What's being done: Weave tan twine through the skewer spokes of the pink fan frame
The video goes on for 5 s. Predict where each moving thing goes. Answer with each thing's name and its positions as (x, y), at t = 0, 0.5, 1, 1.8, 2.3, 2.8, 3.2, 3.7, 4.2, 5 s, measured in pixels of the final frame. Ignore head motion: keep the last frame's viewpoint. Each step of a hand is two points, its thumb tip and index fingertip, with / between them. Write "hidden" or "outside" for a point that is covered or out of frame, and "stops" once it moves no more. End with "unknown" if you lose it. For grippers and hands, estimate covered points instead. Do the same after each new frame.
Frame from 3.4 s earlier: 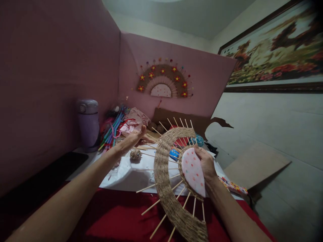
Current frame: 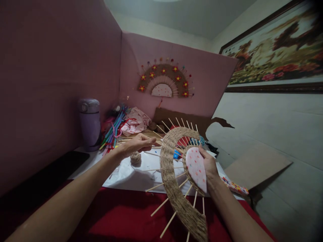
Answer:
woven skewer fan frame with pink center: (183, 173) (182, 173) (182, 172) (182, 171) (182, 170) (182, 171) (182, 170) (182, 169) (184, 167) (186, 166)
tan twine strand: (154, 142) (156, 146) (157, 149) (157, 146) (157, 149) (156, 150) (156, 150) (157, 148) (159, 148) (163, 145)
left hand: (155, 139)/(158, 149) (157, 145)/(158, 148) (158, 150)/(159, 151) (157, 149)/(159, 148) (156, 149)/(158, 151) (156, 150)/(157, 152) (155, 150)/(157, 152) (156, 148)/(159, 150) (159, 148)/(161, 151) (164, 145)/(159, 152)

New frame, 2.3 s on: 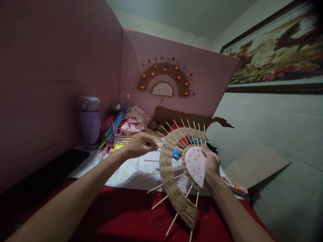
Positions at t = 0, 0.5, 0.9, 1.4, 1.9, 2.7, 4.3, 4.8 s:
woven skewer fan frame with pink center: (182, 169) (182, 170) (182, 169) (182, 168) (183, 166) (185, 165) hidden (187, 161)
tan twine strand: (157, 148) (157, 149) (156, 149) (157, 147) (159, 147) (163, 144) (162, 149) (162, 152)
left hand: (157, 148)/(158, 150) (156, 149)/(157, 151) (155, 149)/(157, 151) (156, 147)/(159, 149) (159, 147)/(162, 150) (164, 144)/(159, 151) (162, 150)/(163, 153) (161, 151)/(162, 154)

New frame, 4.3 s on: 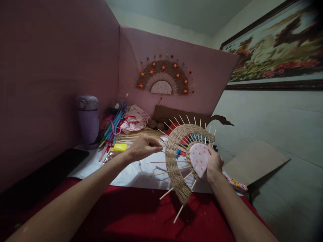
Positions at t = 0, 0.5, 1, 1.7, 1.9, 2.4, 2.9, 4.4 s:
woven skewer fan frame with pink center: hidden (187, 159) (186, 159) (186, 159) (187, 158) (187, 158) (192, 155) (187, 157)
left hand: (162, 149)/(163, 151) (161, 149)/(162, 152) (163, 153)/(161, 156) (163, 153)/(160, 158) (162, 150)/(160, 154) (163, 152)/(157, 154) (166, 142)/(163, 157) (169, 148)/(167, 150)

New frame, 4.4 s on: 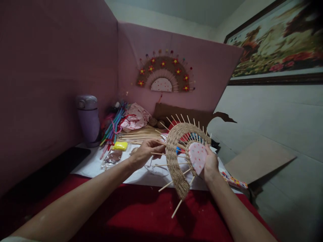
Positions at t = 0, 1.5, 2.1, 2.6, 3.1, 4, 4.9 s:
woven skewer fan frame with pink center: (186, 155) (180, 147) (179, 145) (178, 145) (181, 145) hidden (197, 136)
tan twine strand: (164, 147) (152, 138) (152, 140) (150, 138) (152, 137) (151, 137) (155, 139)
left hand: (167, 146)/(166, 148) (156, 136)/(155, 141) (154, 139)/(154, 142) (155, 138)/(153, 140) (154, 136)/(154, 138) (151, 138)/(154, 138) (152, 141)/(157, 139)
right hand: (205, 145)/(197, 145) (186, 146)/(186, 145) (187, 145)/(186, 144) (188, 146)/(186, 144) (187, 148)/(187, 144) unknown

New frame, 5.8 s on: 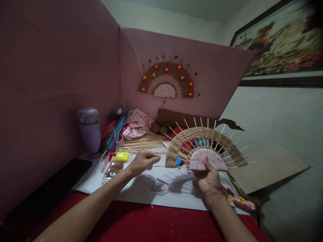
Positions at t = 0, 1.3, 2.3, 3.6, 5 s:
woven skewer fan frame with pink center: (204, 149) (188, 153) (186, 160) stops
tan twine strand: (159, 158) (152, 158) (152, 156) (153, 157) (155, 159)
left hand: (160, 159)/(159, 162) (155, 155)/(152, 160) (150, 152)/(150, 153) (147, 152)/(148, 155) (152, 159)/(155, 161)
right hand: (203, 156)/(205, 155) (192, 158)/(191, 168) (156, 158)/(154, 162) (160, 161)/(156, 164) (158, 161)/(158, 160)

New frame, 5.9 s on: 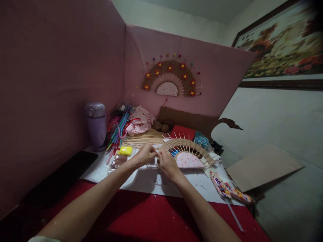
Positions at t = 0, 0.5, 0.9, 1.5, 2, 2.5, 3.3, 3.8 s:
woven skewer fan frame with pink center: (187, 154) (187, 154) (187, 154) (187, 154) (187, 154) (187, 154) (193, 136) (198, 137)
left hand: (156, 154)/(156, 159) (156, 156)/(159, 158) (156, 154)/(158, 156) (158, 154)/(158, 155) (155, 154)/(154, 156) (156, 152)/(155, 155) (158, 148)/(156, 152) (158, 151)/(159, 153)
right hand: (160, 154)/(159, 156) (161, 156)/(159, 156) (162, 152)/(161, 158) (163, 153)/(162, 155) (154, 175)/(156, 176) (179, 165)/(180, 165) (181, 146)/(182, 146) (186, 149)/(187, 154)

